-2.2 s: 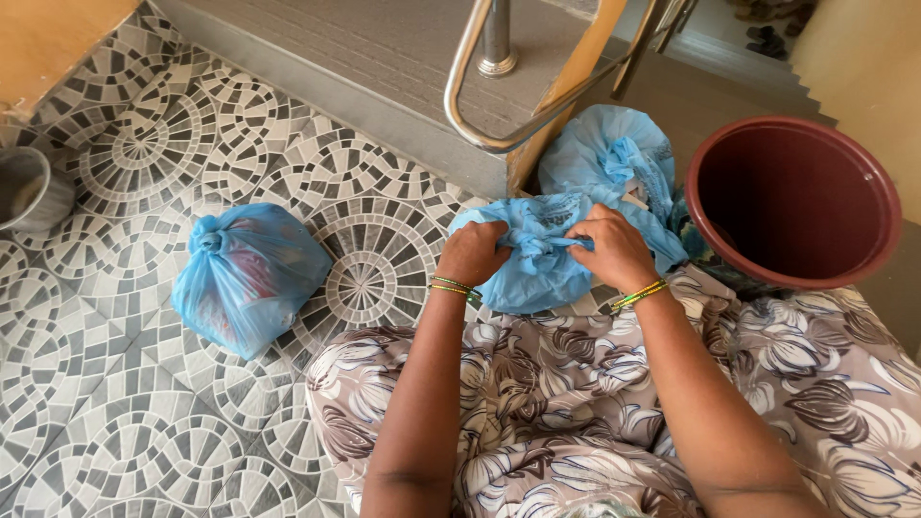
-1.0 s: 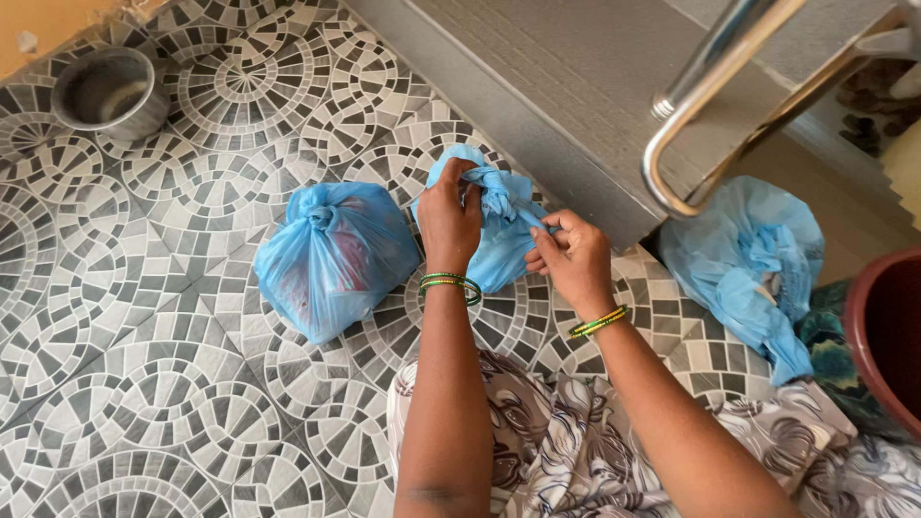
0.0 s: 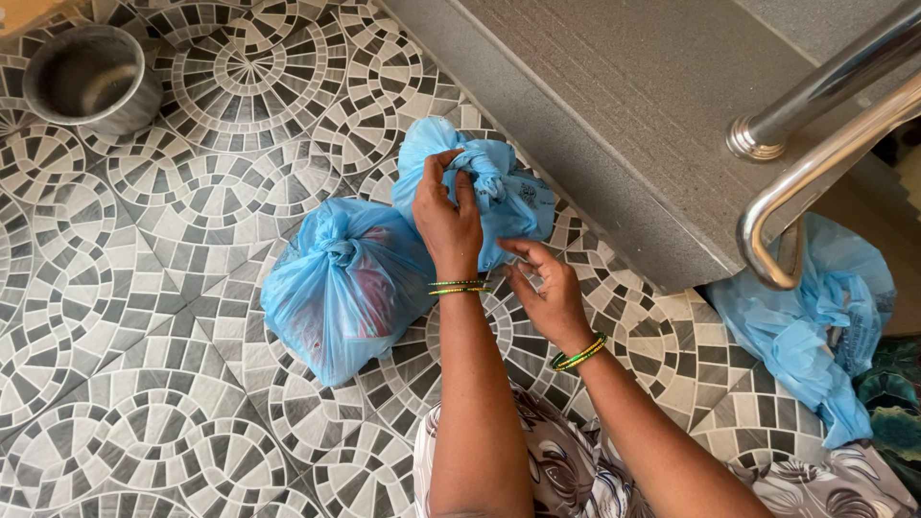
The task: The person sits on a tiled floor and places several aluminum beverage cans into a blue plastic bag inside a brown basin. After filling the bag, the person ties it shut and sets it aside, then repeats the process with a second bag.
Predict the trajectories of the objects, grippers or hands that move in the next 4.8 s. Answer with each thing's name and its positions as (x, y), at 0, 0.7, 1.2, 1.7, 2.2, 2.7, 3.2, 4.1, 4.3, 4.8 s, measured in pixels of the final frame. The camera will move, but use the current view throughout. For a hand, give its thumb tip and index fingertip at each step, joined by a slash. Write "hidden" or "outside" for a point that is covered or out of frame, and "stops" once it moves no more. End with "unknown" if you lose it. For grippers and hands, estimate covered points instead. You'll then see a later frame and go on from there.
small knotted blue plastic bag: (485, 194) (472, 212) stops
large blue plastic bag with black print: (806, 309) (806, 309) (806, 309) (806, 309) (806, 309) (806, 309) (793, 307) (868, 326) (817, 304) outside
left hand: (461, 170)/(457, 157) (416, 160)/(385, 142) (574, 256)/(533, 253) (918, 397)/(874, 401) (746, 305)/(735, 320) (772, 351)/(704, 321) (756, 348)/(735, 345) (858, 309)/(841, 320) (808, 313)/(798, 319) (739, 359)/(716, 312)
right hand: (506, 270)/(503, 242) (538, 279)/(545, 231) (665, 329)/(656, 302) outside/(919, 336) (913, 321)/(920, 310) (792, 305)/(838, 268) (799, 290)/(796, 298) (779, 330)/(793, 307) (816, 306)/(809, 289) outside

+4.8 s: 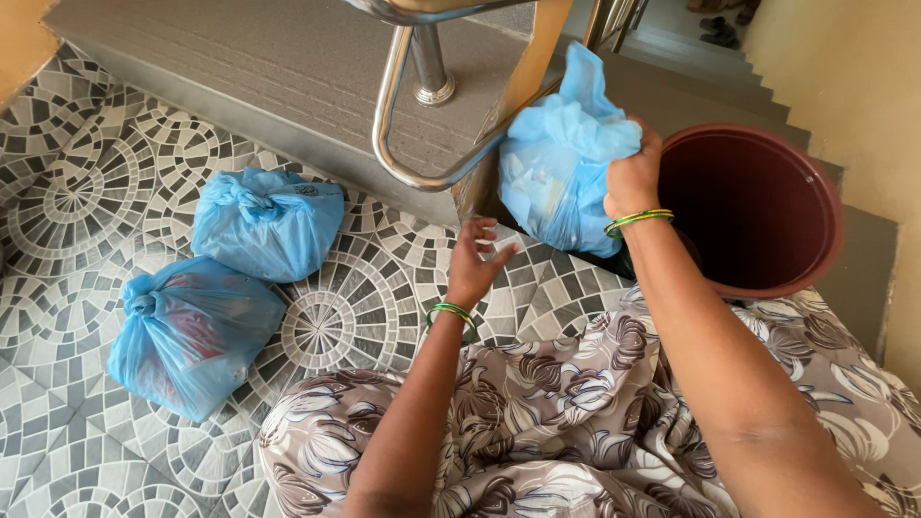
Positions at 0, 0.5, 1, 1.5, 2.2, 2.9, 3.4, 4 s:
large blue plastic bag with black print: (564, 170) (566, 178) (537, 210) (511, 272) (508, 282) (491, 284) (469, 280) (466, 286)
left hand: (515, 249)/(490, 222) (565, 260)/(488, 188) (509, 240)/(455, 176) (481, 243)/(455, 194) (486, 251)/(480, 221) (479, 248)/(470, 221) (477, 229)/(481, 216) (471, 233)/(472, 201)
right hand: (611, 125)/(601, 127) (624, 106)/(635, 92) (583, 145)/(575, 147) (518, 194)/(507, 186) (582, 220)/(600, 183) (616, 234)/(630, 228) (511, 275)/(519, 200) (537, 236)/(532, 216)

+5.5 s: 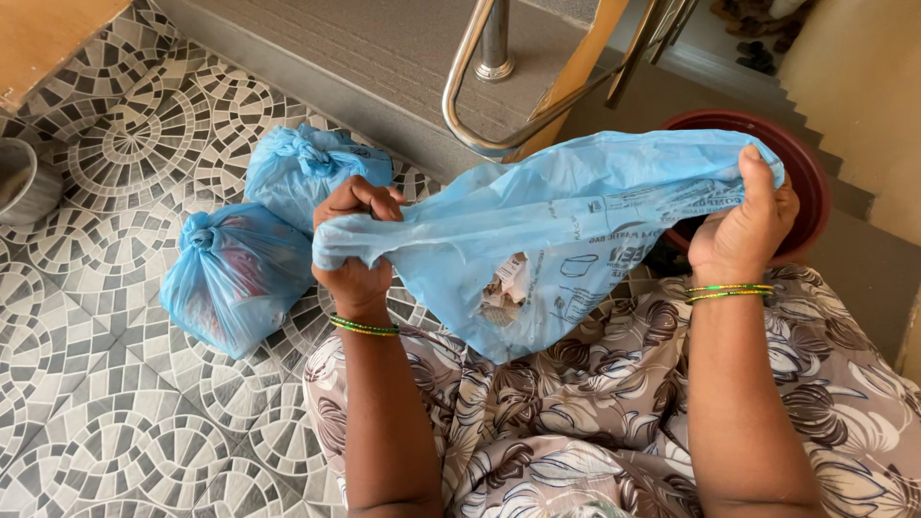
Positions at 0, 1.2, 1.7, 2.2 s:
large blue plastic bag with black print: (530, 248) (529, 226) (551, 224) (550, 228)
left hand: (338, 227)/(386, 219) (402, 133)/(412, 127) (455, 198)/(463, 153) (524, 234)/(510, 249)
right hand: (753, 157)/(754, 153) (672, 120)/(661, 142) (661, 150)/(658, 172) (673, 170)/(700, 140)

